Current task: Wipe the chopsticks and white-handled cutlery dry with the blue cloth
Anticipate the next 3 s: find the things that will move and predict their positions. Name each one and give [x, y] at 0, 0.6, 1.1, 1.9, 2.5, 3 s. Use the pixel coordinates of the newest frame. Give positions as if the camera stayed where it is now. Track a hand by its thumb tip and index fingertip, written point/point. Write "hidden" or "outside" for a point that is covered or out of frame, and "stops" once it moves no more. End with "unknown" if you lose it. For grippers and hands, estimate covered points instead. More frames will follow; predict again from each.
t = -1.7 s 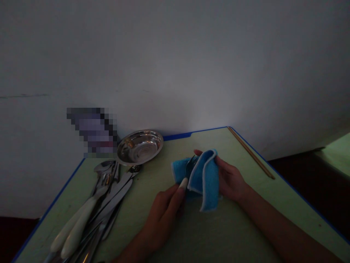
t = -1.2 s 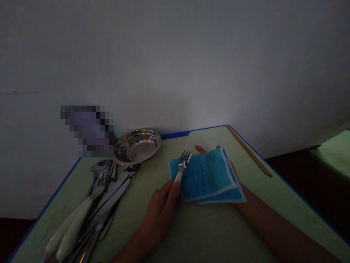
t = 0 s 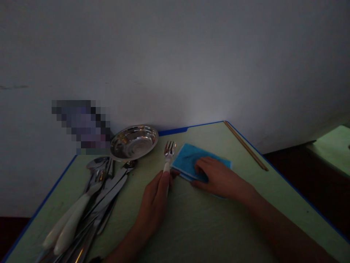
blue cloth with white trim: [197, 162] [195, 162] [196, 166] [195, 168] [198, 178] [201, 176]
white-handled fork: [167, 167] [167, 167] [168, 167] [170, 168] [171, 168] [176, 171]
left hand: [168, 173]/[174, 187] [167, 173]/[172, 186] [169, 173]/[174, 185] [171, 174]/[177, 185] [171, 175]/[180, 179] [177, 178]/[184, 184]
right hand: [196, 183]/[200, 176] [193, 181]/[193, 178] [207, 191]/[208, 186] [201, 185]/[202, 186] [198, 172]/[198, 164] [207, 165]/[211, 163]

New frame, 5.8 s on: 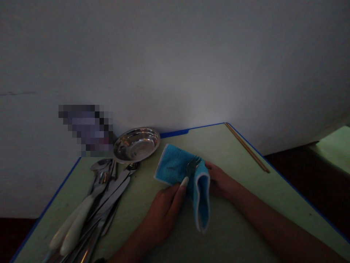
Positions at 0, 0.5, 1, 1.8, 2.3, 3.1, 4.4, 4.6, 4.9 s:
blue cloth with white trim: [189, 178] [194, 184] [198, 182] [194, 165] [191, 166] [195, 157] [198, 158] [195, 158] [195, 161]
white-handled fork: [185, 180] [187, 183] [182, 177] [173, 171] stops
left hand: [186, 188]/[188, 204] [188, 191]/[185, 207] [183, 184]/[180, 203] [174, 178]/[175, 194] stops
right hand: [198, 172]/[194, 171] [204, 178]/[196, 171] [206, 153]/[199, 159] [204, 177]/[203, 176] [196, 181]/[195, 178] [200, 171]/[196, 167] [200, 176]/[197, 175] [200, 169]/[198, 167] [198, 176]/[198, 175]

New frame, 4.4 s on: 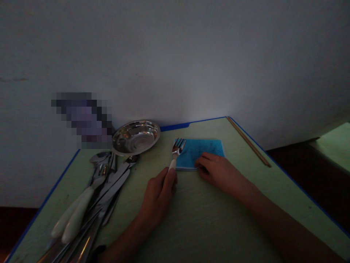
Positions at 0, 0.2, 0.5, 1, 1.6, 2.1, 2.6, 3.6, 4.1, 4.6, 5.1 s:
blue cloth with white trim: [198, 151] [195, 151] [195, 154] [198, 153] [195, 165] [190, 166] [188, 166] [183, 165] stops
white-handled fork: [173, 164] [173, 164] [172, 164] [173, 163] [181, 169] [181, 169] [184, 173] [183, 178] [182, 179] [183, 175] [182, 178]
left hand: [175, 170]/[175, 185] [174, 170]/[175, 185] [175, 169]/[175, 185] [175, 170]/[176, 186] [182, 176]/[179, 191] [181, 176]/[180, 192] [185, 182]/[186, 194] [185, 182]/[186, 199] [184, 182]/[188, 194] [183, 179]/[180, 196] [189, 192]/[187, 197]
right hand: [200, 169]/[197, 169] [200, 162]/[198, 161] [198, 170]/[198, 168] [199, 172]/[196, 171] [203, 156]/[203, 155] [199, 159]/[193, 152] unknown

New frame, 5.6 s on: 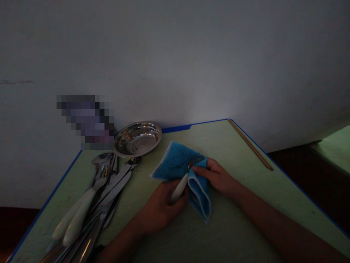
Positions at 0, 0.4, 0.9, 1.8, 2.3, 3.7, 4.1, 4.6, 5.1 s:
blue cloth with white trim: [183, 169] [183, 169] [183, 169] [183, 169] [183, 169] [183, 169] [185, 169] [187, 170] [199, 177]
left hand: [191, 197]/[188, 201] [190, 198]/[189, 202] [189, 197]/[189, 202] [192, 196]/[192, 200] [191, 198]/[188, 203] [188, 195]/[189, 200] [186, 195]/[188, 199] [189, 189]/[189, 201] [191, 192]/[186, 207]
right hand: [193, 169]/[190, 168] [193, 169]/[189, 168] [193, 169]/[189, 169] [193, 169]/[190, 169] [193, 169]/[190, 168] [193, 167]/[188, 164] [195, 165]/[192, 167] [193, 169]/[191, 165] [205, 169]/[204, 173]

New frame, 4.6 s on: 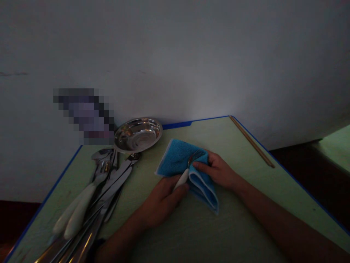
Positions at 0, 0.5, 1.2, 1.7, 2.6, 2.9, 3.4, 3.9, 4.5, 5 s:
blue cloth with white trim: [188, 167] [200, 174] [202, 176] [200, 176] [200, 176] [200, 176] [200, 176] [201, 176] stops
white-handled fork: [185, 175] [188, 179] [189, 180] [185, 183] [185, 184] [185, 184] [185, 184] [185, 183] [189, 180] [189, 180]
left hand: [190, 185]/[189, 197] [191, 188]/[187, 203] [192, 192]/[192, 200] [192, 190]/[189, 203] [192, 194]/[190, 202] [193, 195]/[192, 202] [192, 196]/[190, 203] [192, 195]/[189, 203] [191, 187]/[187, 204] [191, 187]/[186, 204]
right hand: [194, 165]/[192, 161] [205, 165]/[205, 169] [197, 170]/[199, 170] [199, 163]/[205, 172] [197, 165]/[200, 172] [197, 166]/[200, 171] [197, 166]/[200, 171] [198, 166]/[201, 171] [201, 171]/[201, 172] [202, 170]/[203, 174]

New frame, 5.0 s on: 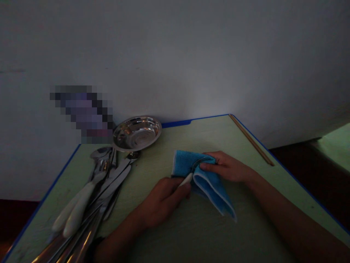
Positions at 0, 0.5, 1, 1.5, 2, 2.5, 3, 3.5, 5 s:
blue cloth with white trim: [202, 175] [204, 177] [200, 175] [202, 179] [201, 178] [202, 168] [197, 172] [198, 169] [185, 151]
white-handled fork: [188, 178] [189, 179] [186, 180] [187, 179] [188, 176] [187, 175] [187, 174] [182, 166] [175, 171]
left hand: [190, 185]/[185, 202] [191, 185]/[186, 202] [191, 184]/[185, 203] [191, 183]/[186, 201] [190, 183]/[187, 200] [189, 179]/[186, 198] [189, 178]/[186, 196] [185, 171]/[187, 186] [178, 171]/[183, 185]
right hand: [202, 168]/[202, 172] [201, 173]/[198, 172] [198, 165]/[202, 173] [198, 175]/[197, 171] [197, 174]/[195, 166] [201, 157]/[199, 152] [203, 172]/[194, 155] [207, 160]/[204, 155] [196, 141]/[189, 142]

